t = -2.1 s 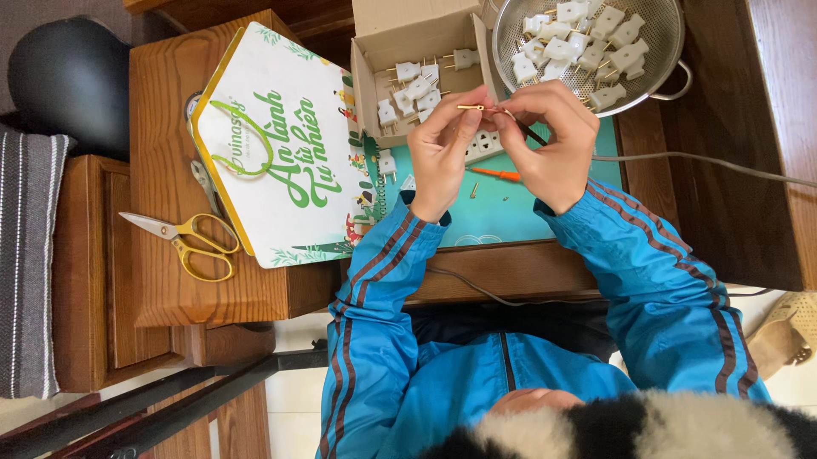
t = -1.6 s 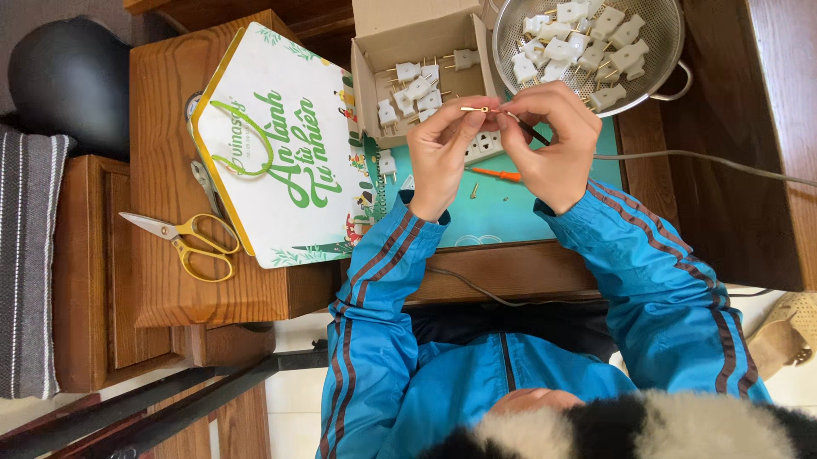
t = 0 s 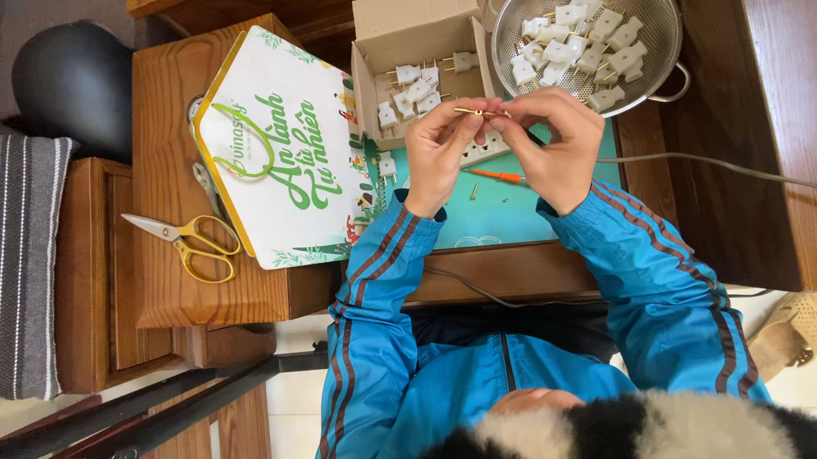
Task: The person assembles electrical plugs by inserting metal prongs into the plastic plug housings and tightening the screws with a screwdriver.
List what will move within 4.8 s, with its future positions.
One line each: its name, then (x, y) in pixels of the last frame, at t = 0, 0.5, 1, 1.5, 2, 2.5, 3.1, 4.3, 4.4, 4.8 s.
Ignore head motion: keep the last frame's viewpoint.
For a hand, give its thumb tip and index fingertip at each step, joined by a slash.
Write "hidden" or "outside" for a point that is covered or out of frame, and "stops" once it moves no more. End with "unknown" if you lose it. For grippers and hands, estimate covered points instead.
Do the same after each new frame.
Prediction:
brass plug prong: (468, 111) (469, 108) (474, 112) (469, 105) (465, 101) (449, 96) (453, 99) (422, 85) stops
grey electrical cord: (674, 154) (673, 150) (673, 161) (672, 163) (670, 162) (675, 157) (672, 156) (610, 140) stops
left hand: (479, 114)/(486, 105) (478, 115)/(486, 107) (484, 116)/(494, 110) (479, 111)/(488, 102) (475, 108)/(483, 98) (461, 104)/(468, 93) (465, 104)/(478, 98) (433, 93)/(440, 80) stops
right hand: (496, 110)/(502, 106) (502, 103)/(505, 92) (513, 95)/(513, 95) (518, 98)/(519, 96) (520, 104)/(510, 98) (503, 114)/(501, 130) (504, 116)/(503, 126) (510, 205)/(506, 199) (509, 204)/(508, 200) (490, 207)/(490, 207)

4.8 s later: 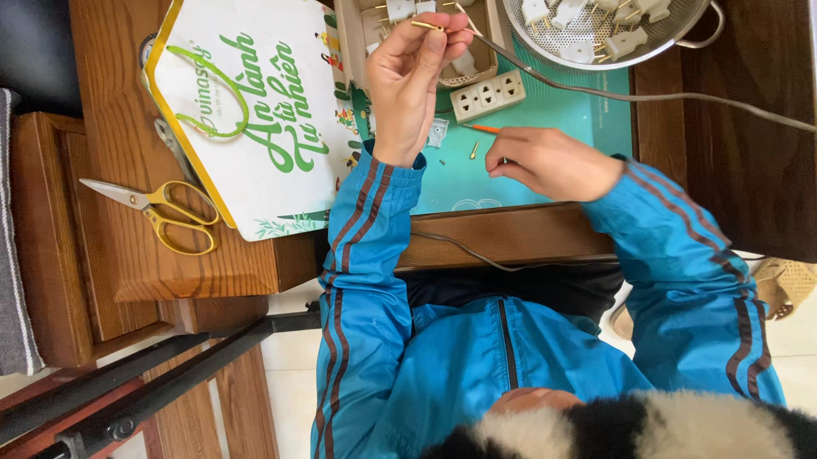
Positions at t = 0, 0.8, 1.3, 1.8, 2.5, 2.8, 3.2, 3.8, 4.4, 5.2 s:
brass plug prong: (428, 26) (479, 54) (483, 54) (482, 53) (483, 49) (484, 50) (483, 46) (485, 50) stops
grey electrical cord: (648, 98) (697, 106) (698, 107) (697, 108) (701, 107) (701, 106) (701, 107) (701, 105) stops
left hand: (441, 37)/(450, 21) (489, 64)/(500, 51) (491, 66)/(501, 51) (490, 66)/(500, 56) (491, 65)/(500, 52) (491, 64)/(498, 54) (490, 63)/(497, 46) (491, 66)/(499, 56) (493, 66)/(503, 58) (493, 68)/(497, 60)
right hand: (493, 170)/(493, 169) (513, 45)/(506, 55) (512, 45)/(507, 48) (508, 53)/(501, 54) (513, 44)/(500, 52) (505, 47)/(503, 51) (504, 50)/(500, 53) (510, 49)/(503, 52) (513, 44)/(503, 53) (509, 54)/(504, 54)

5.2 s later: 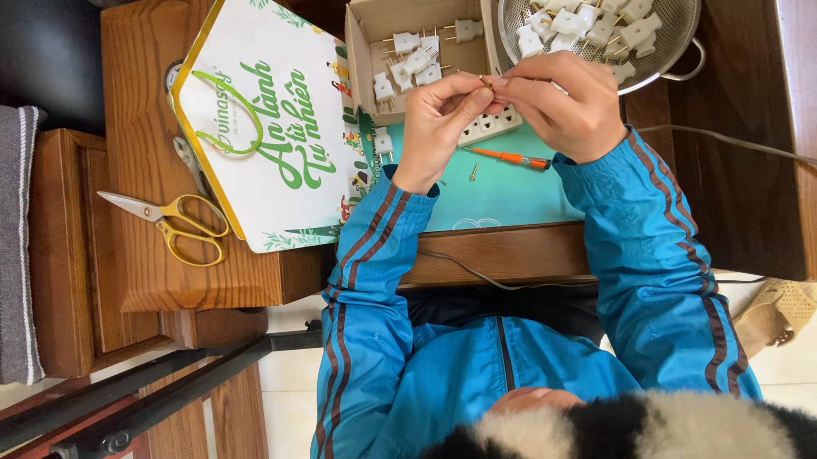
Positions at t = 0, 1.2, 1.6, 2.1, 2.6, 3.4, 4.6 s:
brass plug prong: (486, 80) (485, 77) (464, 69) (460, 69) (457, 66) (462, 68) (486, 76)
grey electrical cord: (682, 128) (680, 136) (680, 136) (675, 138) (674, 137) (671, 142) (674, 135)
left hand: (490, 96)/(493, 90) (486, 93)/(492, 81) (470, 82)/(478, 69) (468, 79)/(480, 65) (465, 78)/(476, 66) (468, 81)/(481, 70) (487, 90)/(491, 78)
right hand: (504, 84)/(500, 84) (504, 86)/(495, 77) (517, 65)/(515, 63) (504, 76)/(504, 78) stops

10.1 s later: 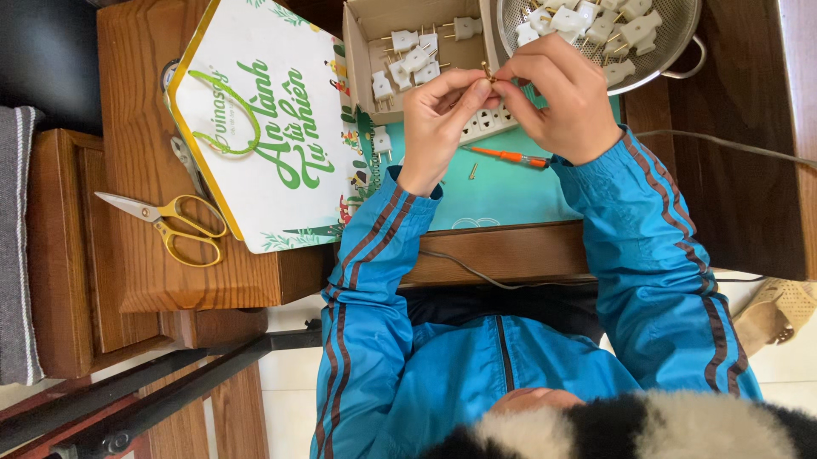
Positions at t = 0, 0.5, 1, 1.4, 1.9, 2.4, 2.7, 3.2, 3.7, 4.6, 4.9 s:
brass plug prong: (488, 71) (489, 72) (494, 78) (495, 77) (496, 78) (494, 74) (492, 72) (492, 73) (494, 76) (471, 54) (467, 50)
grey electrical cord: (679, 133) (680, 132) (682, 134) (681, 134) (682, 133) (684, 136) (685, 135) (685, 135) (685, 134) (672, 130) (652, 132)
left hand: (486, 89)/(489, 78) (486, 88)/(490, 76) (490, 93)/(495, 80) (493, 92)/(497, 80) (491, 91)/(496, 81) (491, 90)/(497, 78) (488, 88)/(492, 74) (488, 89)/(493, 76) (490, 90)/(495, 78) (472, 77)/(474, 58) (467, 74)/(473, 56)
right hand: (499, 75)/(503, 71) (493, 80)/(504, 71) (518, 70)/(513, 80) (502, 74)/(518, 84) (506, 79)/(516, 81) (497, 81)/(518, 80) (497, 79)/(513, 78) (500, 77)/(513, 81) (510, 77)/(514, 84) (509, 149)/(527, 147) (514, 161)/(522, 155)

